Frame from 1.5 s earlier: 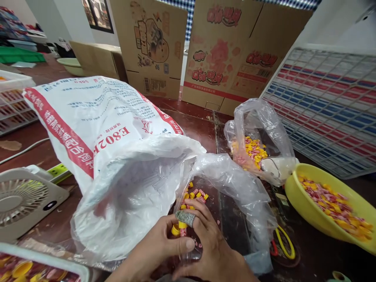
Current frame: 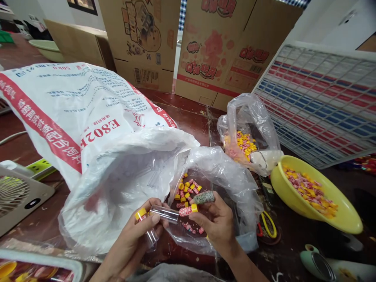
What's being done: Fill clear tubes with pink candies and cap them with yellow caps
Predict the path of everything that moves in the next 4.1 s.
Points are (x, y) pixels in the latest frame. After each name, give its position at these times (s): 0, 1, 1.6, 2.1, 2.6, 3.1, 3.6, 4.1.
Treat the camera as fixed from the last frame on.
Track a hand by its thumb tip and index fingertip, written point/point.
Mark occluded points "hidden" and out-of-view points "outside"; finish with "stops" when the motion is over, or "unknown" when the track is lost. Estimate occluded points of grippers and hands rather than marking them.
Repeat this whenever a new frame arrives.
clear candy tube with yellow cap: (146, 226) (162, 224) outside hidden hidden hidden hidden hidden
pink candy on yellow cap: (189, 210) (179, 211) (28, 267) hidden hidden hidden hidden hidden
clear plastic tube: (164, 213) (178, 221) (26, 277) hidden hidden hidden hidden hidden
pink candy on yellow cap: hidden hidden hidden hidden (196, 192) (194, 195) (180, 211) (181, 208)
clear plastic tube: hidden hidden hidden hidden hidden (138, 192) (172, 232) (180, 217)
left hand: (163, 213)/(162, 209) (180, 223)/(179, 214) outside/(33, 259) unknown
right hand: (188, 214)/(197, 204) (168, 248)/(178, 208) unknown

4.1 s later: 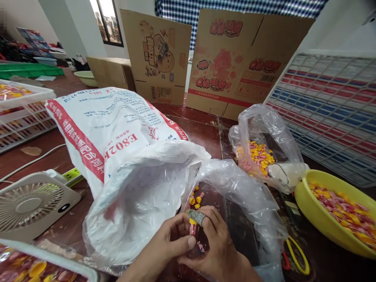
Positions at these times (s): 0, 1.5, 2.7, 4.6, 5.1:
pink candy on yellow cap: (193, 225) (170, 240) (168, 241) (155, 269) outside
clear plastic tube: (192, 235) (169, 249) hidden (157, 276) hidden
pink candy on yellow cap: hidden (186, 235) (177, 236) (166, 262) hidden
clear plastic tube: hidden (186, 247) hidden (167, 270) hidden
pink candy on yellow cap: hidden hidden (209, 211) (176, 260) hidden
clear plastic tube: hidden hidden (182, 252) (178, 272) hidden
left hand: (201, 241)/(203, 233) (193, 243)/(198, 236) (190, 245)/(186, 245) (182, 280)/(179, 273) outside
right hand: (175, 254)/(188, 220) (174, 270)/(182, 223) (212, 212)/(212, 206) (199, 225)/(197, 218) unknown

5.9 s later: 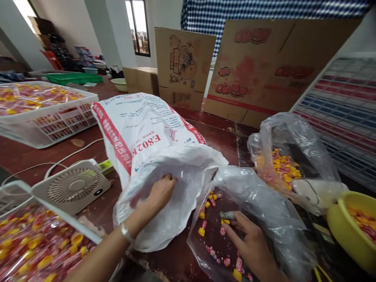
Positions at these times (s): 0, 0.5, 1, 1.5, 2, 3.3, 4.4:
pink candy on yellow cap: (224, 226) (222, 220) (223, 232) (205, 229) (179, 187) (184, 219) (179, 193)
clear plastic tube: hidden (198, 230) (196, 223) (206, 239) hidden (184, 232) hidden
left hand: (176, 187)/(177, 184) (202, 234)/(200, 229) (203, 226)/(198, 221) (213, 239)/(211, 217) (182, 192)/(187, 187) (198, 218)/(199, 217) (185, 193)/(182, 192)
right hand: (225, 222)/(226, 228) (229, 220)/(227, 211) (230, 232)/(228, 223) (198, 262)/(205, 221) (219, 223)/(222, 211) (208, 231)/(218, 235) (209, 224)/(202, 214)

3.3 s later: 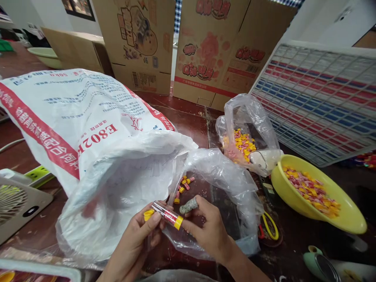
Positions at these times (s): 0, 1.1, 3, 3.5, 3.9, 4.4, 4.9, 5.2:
pink candy on yellow cap: (149, 215) (150, 186) (126, 237) hidden hidden hidden hidden hidden
pink candy on yellow cap: (173, 219) hidden (135, 257) hidden hidden hidden hidden hidden
pink candy on yellow cap: hidden hidden hidden hidden hidden hidden (179, 195) (163, 209)
clear plastic tube: hidden hidden hidden hidden hidden hidden (158, 210) (162, 221)
left hand: (164, 210)/(168, 207) (157, 185)/(154, 184) (153, 235)/(163, 229) unknown
right hand: (178, 218)/(188, 219) (184, 208)/(176, 200) (142, 255)/(142, 223) (195, 194)/(194, 189) (192, 184)/(189, 180) (188, 196)/(182, 195) (184, 195)/(183, 184) (160, 237)/(163, 206)

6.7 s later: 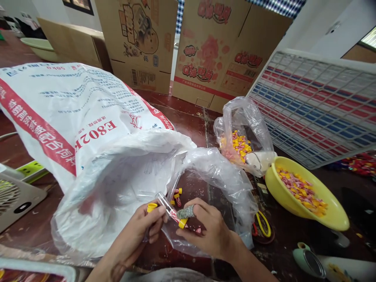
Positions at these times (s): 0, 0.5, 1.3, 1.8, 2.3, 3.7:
pink candy on yellow cap: (152, 208) (163, 222) (131, 196) (153, 259) (154, 214) (145, 231)
clear plastic tube: (152, 219) (165, 230) hidden hidden hidden hidden
pink candy on yellow cap: (178, 219) (174, 239) hidden hidden (163, 231) hidden
clear plastic tube: (167, 207) (176, 230) hidden hidden hidden hidden
pink candy on yellow cap: hidden hidden (181, 202) (176, 206) (170, 208) (156, 231)
clear plastic tube: hidden hidden (144, 192) (176, 226) (170, 221) hidden
left hand: (169, 205)/(166, 217) (181, 220)/(181, 227) (149, 194)/(148, 195) (165, 237)/(177, 224) (175, 211)/(175, 203) (161, 240)/(162, 232)
right hand: (177, 232)/(184, 223) (165, 266)/(166, 213) (180, 203)/(180, 202) (182, 199)/(175, 200) (164, 248)/(170, 199) (194, 200)/(193, 199)

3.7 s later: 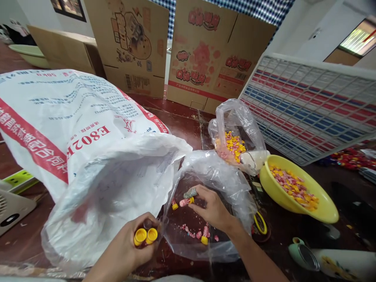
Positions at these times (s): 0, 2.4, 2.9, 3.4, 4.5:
pink candy on yellow cap: hidden (219, 209) (219, 205) (204, 203) (180, 210)
right hand: (190, 202)/(189, 201) (222, 207)/(215, 208) (219, 205)/(215, 203) (209, 198)/(208, 202) (172, 242)/(177, 202)

